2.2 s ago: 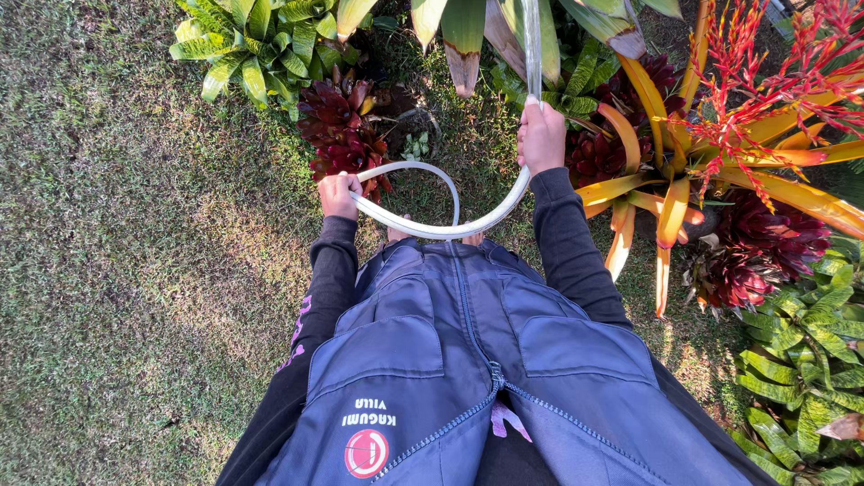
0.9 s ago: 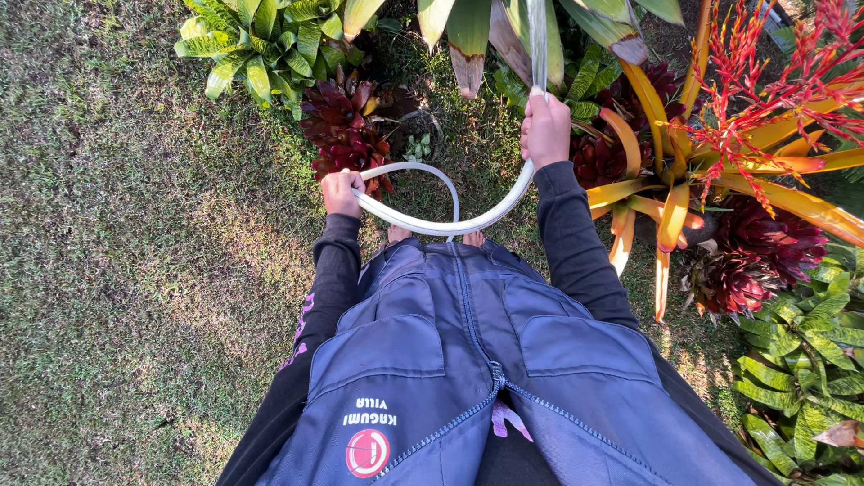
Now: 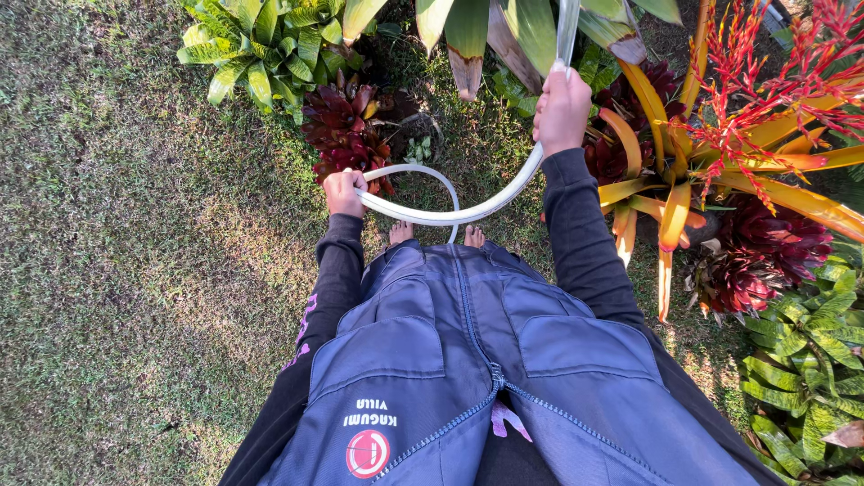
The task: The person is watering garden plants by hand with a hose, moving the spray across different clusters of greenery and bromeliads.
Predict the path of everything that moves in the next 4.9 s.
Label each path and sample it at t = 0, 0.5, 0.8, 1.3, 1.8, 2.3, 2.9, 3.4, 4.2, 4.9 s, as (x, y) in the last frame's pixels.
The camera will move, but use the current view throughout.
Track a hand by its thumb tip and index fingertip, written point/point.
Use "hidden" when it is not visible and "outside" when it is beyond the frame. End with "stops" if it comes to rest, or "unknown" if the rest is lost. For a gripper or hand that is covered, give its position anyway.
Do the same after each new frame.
white garden hose: (456, 217) (458, 212) (459, 211) (464, 201) (469, 184) (468, 182) (465, 181) (463, 172) stops
left hand: (351, 173)/(358, 190) (352, 165)/(364, 189) (357, 170)/(365, 189) (356, 168)/(366, 187) (360, 159)/(369, 180) (359, 161)/(370, 179) (361, 157)/(371, 176) (364, 152)/(371, 170) stops
right hand: (559, 66)/(551, 92) (561, 57)/(554, 83) (563, 56)/(555, 82) (565, 37)/(561, 61) (579, 0)/(570, 29) outside/(568, 27) outside/(566, 25) outside/(565, 15) stops

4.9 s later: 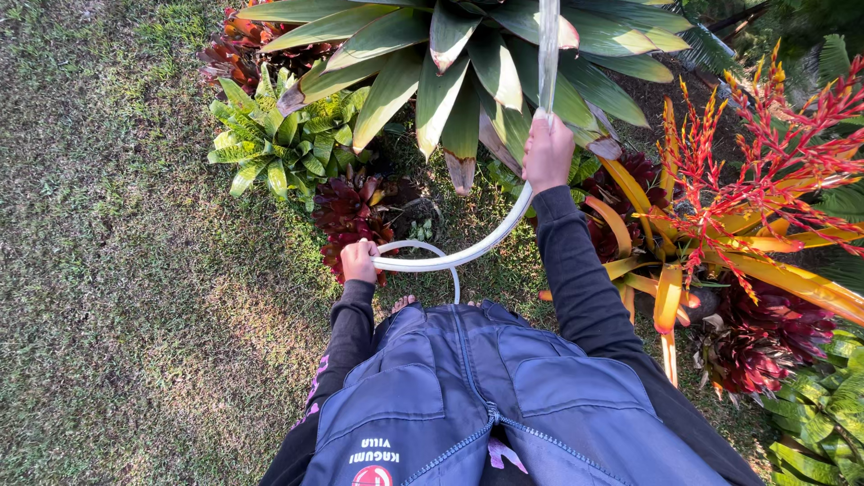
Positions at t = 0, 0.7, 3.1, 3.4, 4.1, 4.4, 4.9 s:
white garden hose: (458, 258) (457, 270) (451, 311) stops
right hand: (541, 111)/(537, 136) (560, 128)/(542, 159) (554, 190)/(534, 213) stops

